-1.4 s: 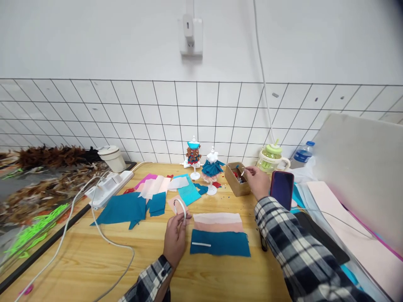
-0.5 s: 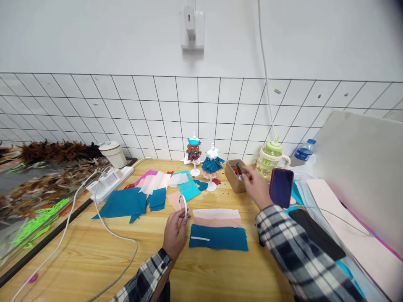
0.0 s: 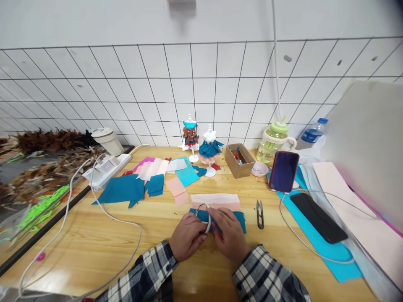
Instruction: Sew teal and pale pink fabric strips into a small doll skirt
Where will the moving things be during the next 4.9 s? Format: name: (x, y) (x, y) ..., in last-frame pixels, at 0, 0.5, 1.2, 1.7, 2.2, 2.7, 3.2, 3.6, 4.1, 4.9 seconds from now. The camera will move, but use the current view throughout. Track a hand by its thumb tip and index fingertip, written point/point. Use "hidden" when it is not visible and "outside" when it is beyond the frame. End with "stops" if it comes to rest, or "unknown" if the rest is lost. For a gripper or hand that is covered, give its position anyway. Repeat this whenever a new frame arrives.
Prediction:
thin white tape roll: (203, 218) (204, 215) (203, 215) (199, 213) (199, 213) (203, 213) (197, 204) (200, 209) (198, 211) (166, 196)
white tape strip: hidden hidden hidden hidden hidden hidden hidden hidden (214, 212) (223, 210)
left hand: (205, 236)/(208, 232) (204, 231)/(212, 225) (203, 231)/(213, 227) (203, 227)/(208, 223) (204, 227)/(209, 223) (201, 224)/(205, 223) (195, 216)/(200, 213) (198, 221)/(204, 219) (196, 221)/(202, 220) (167, 200)/(169, 195)
right hand: (216, 225)/(207, 209) (213, 227)/(214, 209) (210, 226)/(210, 219) (210, 227)/(207, 218) (210, 225)/(207, 220) (215, 219)/(218, 223) (220, 215)/(220, 199) (215, 218)/(215, 207) (220, 215)/(219, 215) (234, 210)/(232, 217)

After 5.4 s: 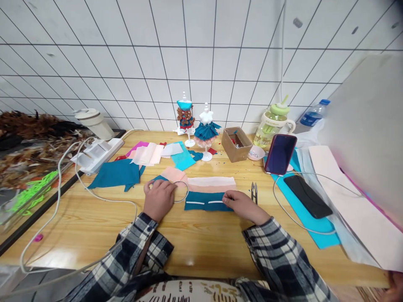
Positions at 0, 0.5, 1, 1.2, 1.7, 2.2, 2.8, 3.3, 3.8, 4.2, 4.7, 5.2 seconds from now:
thin white tape roll: (179, 191) (179, 191) (179, 191) (179, 191) (179, 191) (179, 191) (179, 191) (179, 191) (179, 191) (179, 189) (189, 190) (199, 197)
left hand: (175, 189)/(179, 187) (203, 216)/(208, 210) (203, 216)/(207, 210) (203, 216)/(208, 210) (203, 216)/(208, 210) (204, 218)/(212, 204) (204, 218)/(211, 207) (205, 218)/(212, 206) (201, 215)/(209, 199) (174, 199)/(174, 198) (182, 206)/(185, 205) (197, 213)/(208, 211)
right hand: (224, 199)/(225, 205) (219, 200)/(221, 205) (220, 197)/(221, 202) (220, 199)/(222, 203) (221, 199)/(222, 204) (221, 199)/(222, 202) (221, 201)/(225, 203) (229, 202)/(235, 202) (227, 205)/(219, 202) (223, 204)/(217, 201) (205, 208)/(206, 194) (203, 213)/(206, 202)

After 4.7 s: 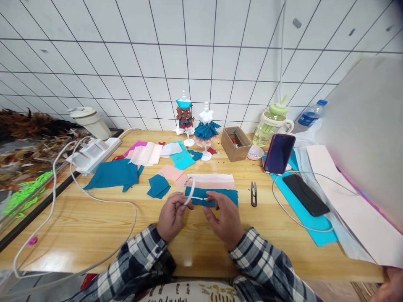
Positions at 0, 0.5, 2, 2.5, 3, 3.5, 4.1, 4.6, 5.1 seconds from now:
thin white tape roll: (189, 190) (198, 197) (153, 176) (149, 183) stops
white tape strip: hidden hidden (228, 190) (234, 197) (232, 196) (232, 197) (232, 198) (235, 201) (235, 201)
left hand: (182, 206)/(185, 205) (198, 213)/(208, 211) (156, 183)/(160, 181) (202, 205)/(207, 196) (221, 212)/(224, 204) (223, 214)/(226, 202) (222, 213)/(225, 201) (222, 213)/(225, 202) (219, 215)/(224, 204)
right hand: (206, 208)/(206, 194) (203, 213)/(207, 201) (234, 194)/(232, 195) (234, 196)/(235, 202) (233, 196)/(233, 202) (232, 196)/(233, 201) (232, 198)/(235, 201) (238, 199)/(244, 200) (246, 197)/(245, 196)

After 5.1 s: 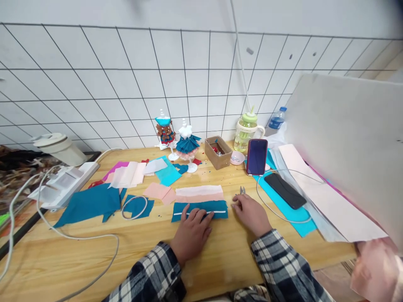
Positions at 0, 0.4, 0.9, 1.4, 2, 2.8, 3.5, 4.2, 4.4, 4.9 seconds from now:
long teal fabric strip: (200, 209) (191, 213) (203, 208) (206, 208) (205, 206) (209, 207) stops
white tape strip: (181, 214) (181, 214) (181, 214) (181, 214) (187, 206) hidden hidden hidden hidden (185, 210)
left hand: (211, 228)/(215, 215) (176, 199)/(179, 194) (172, 194)/(174, 187) (173, 197)/(176, 192) (183, 207)/(182, 211) (186, 212)/(188, 213) (187, 210)/(189, 212) (185, 210)/(186, 215) stops
right hand: (235, 204)/(234, 203) (194, 209)/(194, 207) (188, 216)/(191, 216) (192, 210)/(192, 211) (192, 202)/(190, 196) (191, 210)/(189, 211) (190, 208)/(188, 210) stops

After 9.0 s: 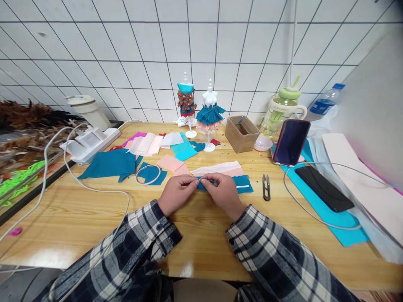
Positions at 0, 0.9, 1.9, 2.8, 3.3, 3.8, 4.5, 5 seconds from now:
long teal fabric strip: (224, 184) (225, 186) (226, 185) (225, 185) (216, 180) (219, 188) stops
white tape strip: hidden hidden hidden hidden (224, 173) (250, 134) (245, 133) hidden
left hand: (201, 182)/(203, 186) (199, 182)/(203, 185) (201, 183)/(204, 188) (201, 183)/(204, 187) (194, 174)/(193, 180) (194, 193)/(186, 196) (182, 176)/(183, 170) (195, 205)/(195, 192)
right hand: (203, 180)/(201, 181) (203, 181)/(199, 180) (204, 182)/(203, 183) (205, 182)/(204, 183) (234, 174)/(234, 176) (259, 133)/(259, 134) (249, 135)/(248, 135) (227, 171)/(225, 167)

